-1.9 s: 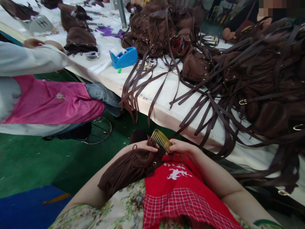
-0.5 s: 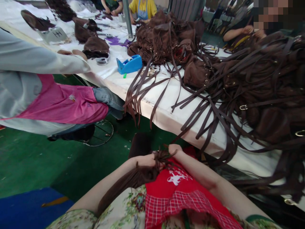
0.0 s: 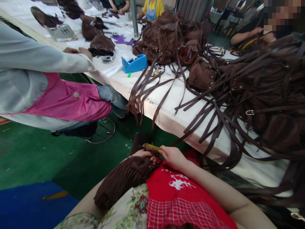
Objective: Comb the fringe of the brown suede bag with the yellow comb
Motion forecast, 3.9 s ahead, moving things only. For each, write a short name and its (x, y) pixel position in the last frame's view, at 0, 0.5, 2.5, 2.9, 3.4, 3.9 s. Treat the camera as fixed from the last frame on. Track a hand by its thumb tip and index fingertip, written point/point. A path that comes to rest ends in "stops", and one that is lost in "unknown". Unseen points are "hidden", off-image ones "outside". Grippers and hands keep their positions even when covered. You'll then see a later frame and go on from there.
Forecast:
yellow comb: (152, 148) hidden (166, 151) (171, 127) (160, 127) (175, 132)
brown suede fringed bag: (129, 182) (127, 183) (122, 188) (128, 145) (141, 150) (144, 148)
right hand: (160, 150)/(162, 153) (168, 153)/(170, 157) (171, 152)/(172, 156) (167, 140)/(167, 136) (154, 137)/(152, 134) (167, 140)/(169, 139)

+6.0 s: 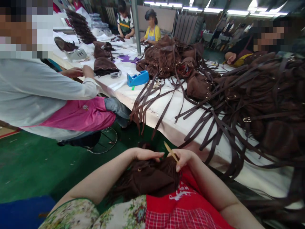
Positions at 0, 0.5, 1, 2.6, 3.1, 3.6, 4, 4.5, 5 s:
yellow comb: hidden hidden (166, 138) (161, 151) (167, 149) (173, 147) (186, 148) (162, 156) (173, 142)
brown suede fringed bag: (152, 178) hidden hidden hidden hidden (163, 166) (157, 175) (155, 179) (154, 178)

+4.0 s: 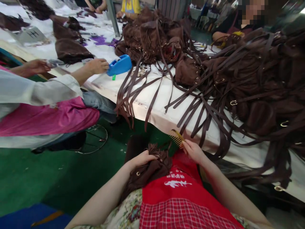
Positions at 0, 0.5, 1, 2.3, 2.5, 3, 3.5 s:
yellow comb: (177, 138) (154, 150) (164, 135) (162, 155) (165, 148) (154, 137) (157, 149)
brown suede fringed bag: (150, 170) (148, 175) (147, 175) (144, 173) stops
left hand: (160, 158)/(162, 159) (163, 159)/(160, 166) (160, 159)/(157, 168) (154, 154)/(157, 153) (155, 153)/(159, 154) (167, 163)/(170, 161) (161, 154)/(160, 163)
right hand: (183, 142)/(181, 148) (160, 148)/(162, 148) (169, 137)/(168, 144) (167, 170)/(165, 163) (168, 163)/(165, 157) (163, 153)/(161, 150) (162, 150)/(164, 151)

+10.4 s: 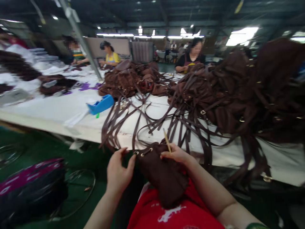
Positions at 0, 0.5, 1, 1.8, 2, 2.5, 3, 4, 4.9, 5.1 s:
yellow comb: (167, 142) (183, 140) (198, 138) (187, 142) (186, 144) (168, 150) (160, 181) (161, 177) (161, 168) (161, 166)
brown suede fringed bag: (162, 173) (175, 169) (188, 166) (178, 185) (175, 183) (131, 206) (147, 208) hidden (146, 207) (145, 209)

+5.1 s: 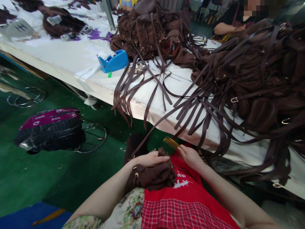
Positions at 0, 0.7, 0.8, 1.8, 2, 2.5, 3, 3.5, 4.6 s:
yellow comb: (171, 142) (164, 150) (164, 151) (165, 152) (170, 147) (168, 146) (161, 152) (169, 140) (168, 152)
brown suede fringed bag: (152, 174) (152, 177) (152, 178) (151, 179) (151, 179) (153, 178) (151, 179) (150, 181) (150, 178)
right hand: (177, 150)/(178, 154) (176, 153)/(178, 158) (175, 155)/(178, 159) (176, 155)/(179, 158) (177, 150)/(181, 152) (179, 149)/(180, 153) (172, 154)/(176, 158) (176, 146)/(180, 149) (177, 154)/(183, 157)

